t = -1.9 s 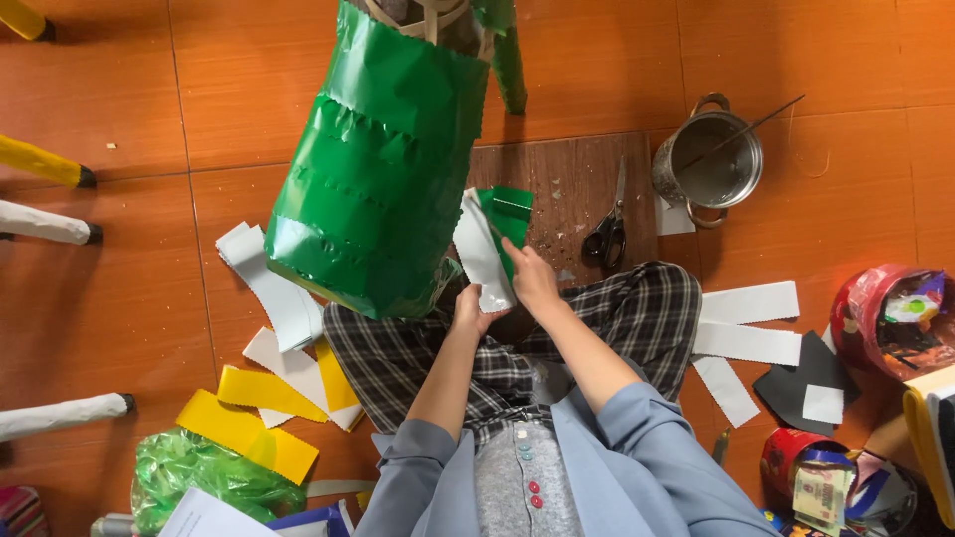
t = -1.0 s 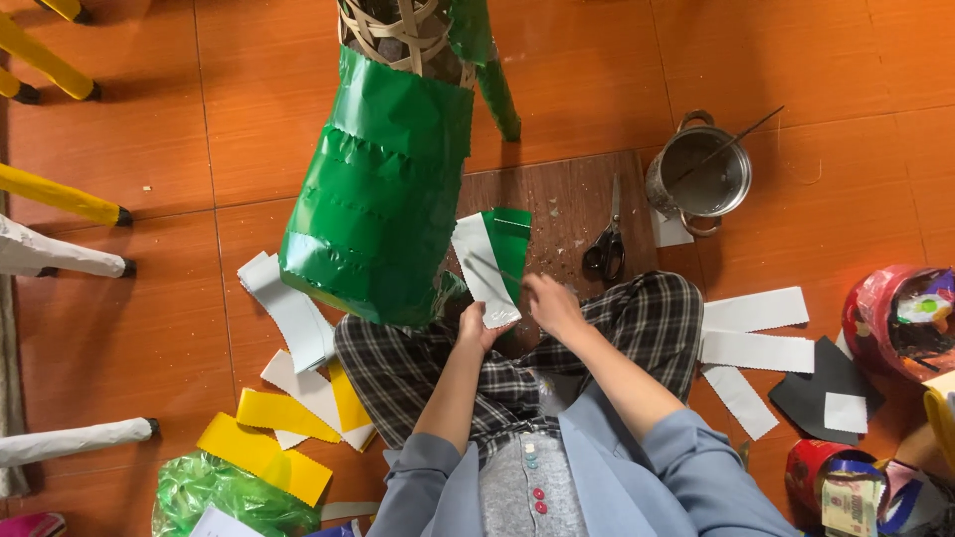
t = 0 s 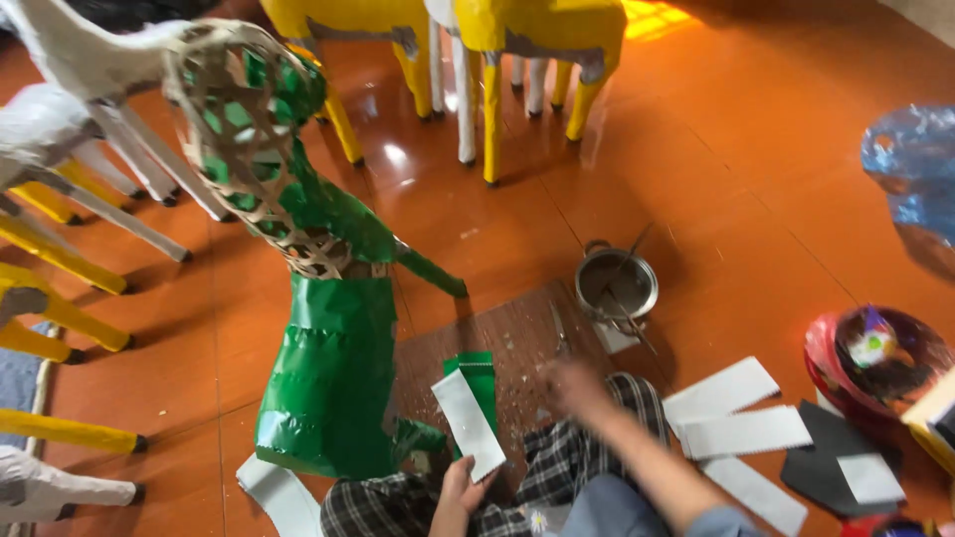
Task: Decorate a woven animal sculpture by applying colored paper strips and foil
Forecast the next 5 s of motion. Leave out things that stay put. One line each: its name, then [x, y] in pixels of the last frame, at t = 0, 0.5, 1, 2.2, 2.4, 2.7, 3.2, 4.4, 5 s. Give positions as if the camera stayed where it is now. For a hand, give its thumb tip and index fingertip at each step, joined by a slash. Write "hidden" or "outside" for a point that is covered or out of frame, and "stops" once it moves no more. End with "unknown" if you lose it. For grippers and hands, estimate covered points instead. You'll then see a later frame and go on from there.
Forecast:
green paper strip with white back: [467, 424] [469, 406] [462, 421] [339, 286] [345, 286] [341, 284] [326, 286] stops
left hand: [475, 454]/[477, 444] [465, 439]/[447, 436] [441, 438]/[444, 425] [279, 238]/[294, 251] [286, 237]/[298, 252] [279, 235]/[291, 249] [239, 234]/[261, 250] [290, 230]/[303, 244] [264, 258]/[279, 258]
right hand: [563, 393]/[544, 376] [494, 428]/[490, 429] [491, 416]/[471, 410] [389, 254]/[389, 267] [394, 256]/[394, 268] [395, 254]/[396, 266] [379, 254]/[379, 265] [383, 259]/[385, 269] [394, 275]/[389, 257]

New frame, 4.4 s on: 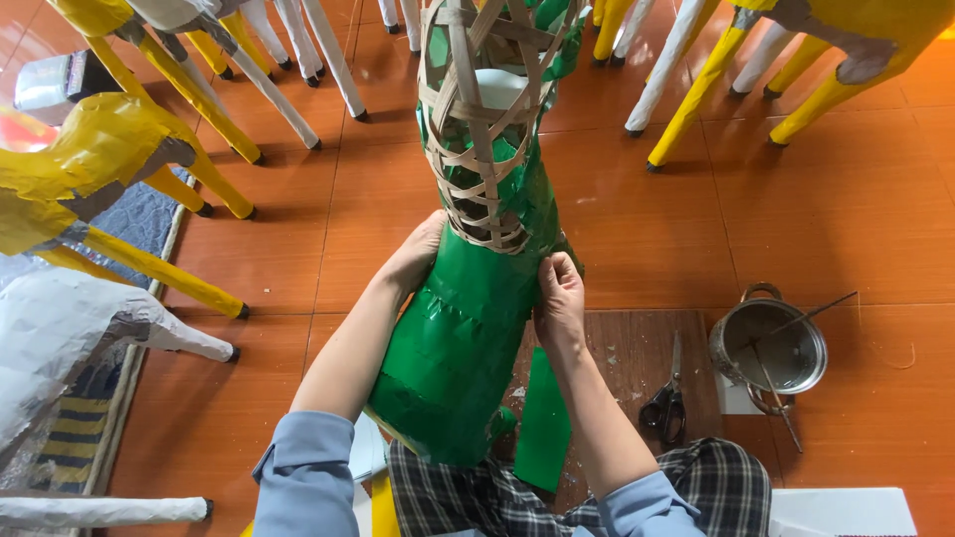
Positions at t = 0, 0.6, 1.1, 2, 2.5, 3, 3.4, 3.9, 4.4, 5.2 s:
green paper strip with white back: [486, 277] [477, 269] [479, 278] [469, 263] stops
green paper strip with white back: hidden hidden hidden hidden hidden hidden [604, 414] [546, 408] [538, 407] [531, 404]
stack of green paper strips with white backs: [545, 421] [545, 421] [545, 421] [544, 416] [551, 409] [596, 415] stops
thin glue stick: [776, 395] [776, 395] [776, 395] [776, 395] [776, 395] [776, 395] [766, 369] [727, 372] [609, 412] [551, 468]
left hand: [457, 196]/[464, 214] [416, 212]/[429, 215] [437, 216]/[478, 225] [534, 452]/[508, 436] [543, 453]/[537, 429] [580, 456]/[566, 420] [573, 439]/[569, 418] [544, 429]/[538, 423] [540, 433]/[532, 421] [535, 433]/[533, 431]
right hand: [545, 259]/[540, 269] [551, 282]/[551, 258] [530, 287]/[542, 245] [559, 458]/[568, 445] [572, 470]/[565, 427] [605, 406]/[612, 386] [764, 400]/[769, 393] [712, 403]/[718, 384] [624, 436]/[618, 414] [593, 516]/[578, 492]

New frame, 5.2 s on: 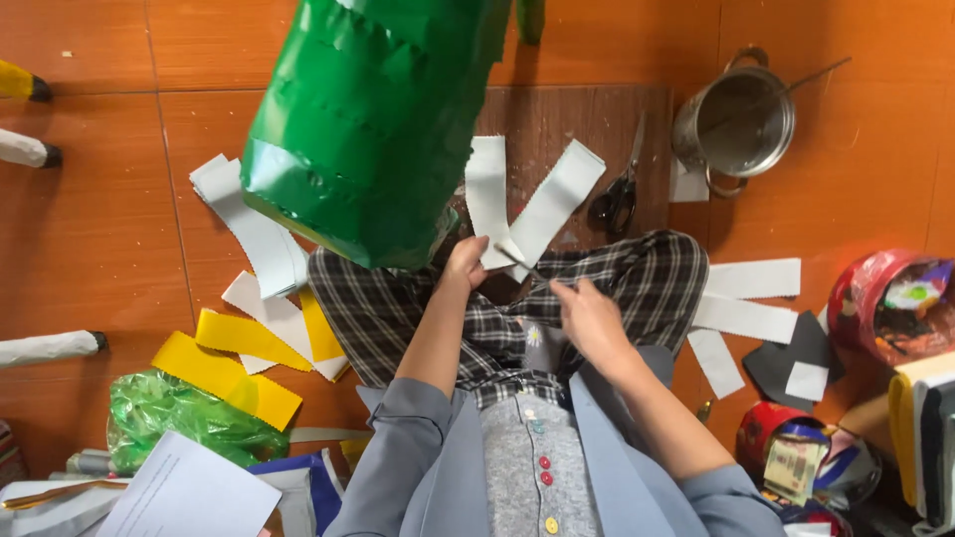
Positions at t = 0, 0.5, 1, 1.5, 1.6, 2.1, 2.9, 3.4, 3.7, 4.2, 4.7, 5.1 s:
green paper strip with white back: [488, 201] [489, 201] [491, 213] [492, 207] [492, 209] [493, 204] [498, 200] [514, 198] [533, 214] [529, 171] outside outside
thin glue stick: [524, 264] [552, 277] [514, 190] [529, 206] [511, 181] [640, 130] [733, 152] stops
left hand: [494, 232]/[489, 231] [493, 234]/[484, 236] [496, 235]/[490, 238] [497, 238]/[490, 242] [497, 239]/[489, 243] [505, 239]/[494, 242] [500, 237]/[503, 229] [508, 232]/[500, 216] [511, 229]/[519, 219] [401, 203]/[417, 195] outside outside
right hand: [565, 305]/[550, 285] [583, 326]/[573, 304] [539, 234]/[533, 203] [551, 233]/[539, 215] [543, 224]/[531, 205] [644, 185]/[645, 161] [525, 264]/[529, 269] [533, 238]/[539, 240] [537, 239]/[548, 187] [628, 126]/[584, 114] outside outside

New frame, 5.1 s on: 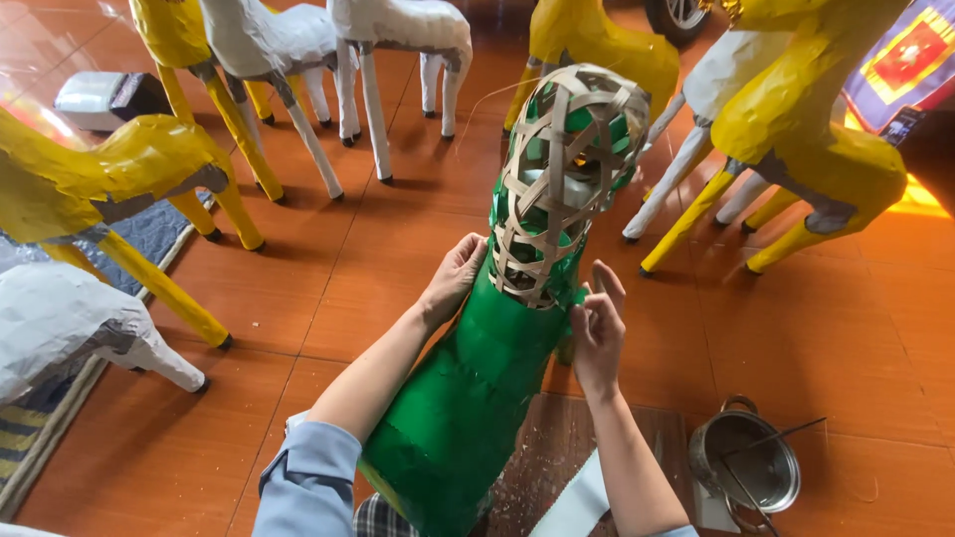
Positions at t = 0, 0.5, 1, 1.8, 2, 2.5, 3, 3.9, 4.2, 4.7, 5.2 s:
green paper strip with white back: [512, 318] [510, 328] [495, 347] [513, 327] [511, 321] [510, 323] [505, 321] [501, 304] stops
left hand: [491, 237]/[495, 251] [502, 243]/[505, 252] [478, 247]/[498, 234] [472, 243]/[497, 233] [480, 231]/[507, 252] [484, 235]/[506, 255] [474, 233]/[490, 247] [451, 243]/[465, 238] [454, 285]/[472, 291] [441, 280]/[453, 283] [438, 299]/[456, 282]
right hand: [574, 303]/[573, 307] [567, 309]/[584, 270] [592, 327]/[590, 289] [575, 315]/[576, 317] [573, 302]/[568, 309] [570, 306]/[577, 289] [570, 315]/[578, 282] [588, 321]/[601, 287] [528, 362]/[549, 328] [554, 366]/[560, 336] [533, 379]/[536, 349]

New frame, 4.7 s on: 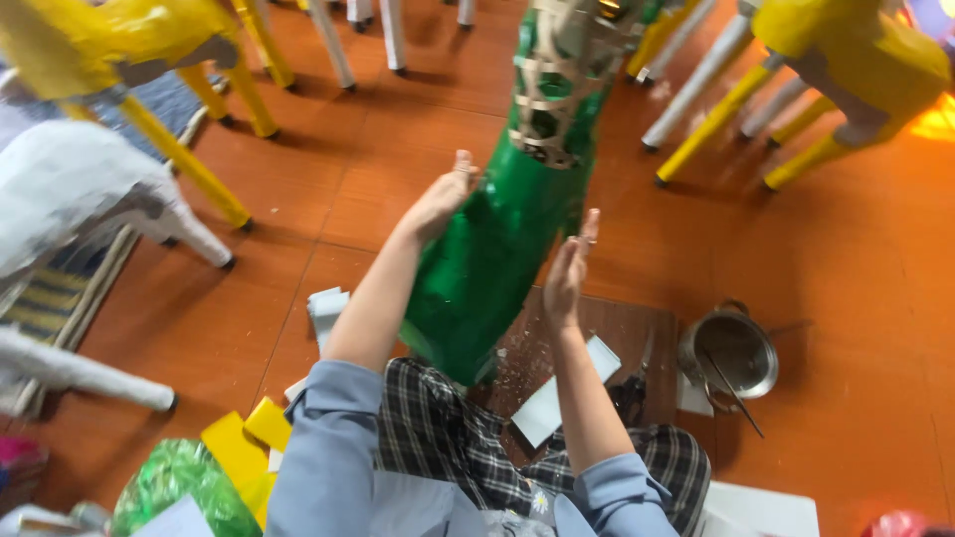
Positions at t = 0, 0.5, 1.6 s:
left hand: [464, 157]/[473, 166] [461, 174]/[477, 162] [450, 171]/[453, 147]
right hand: [575, 234]/[581, 210] [553, 246]/[557, 220] [562, 237]/[569, 218]

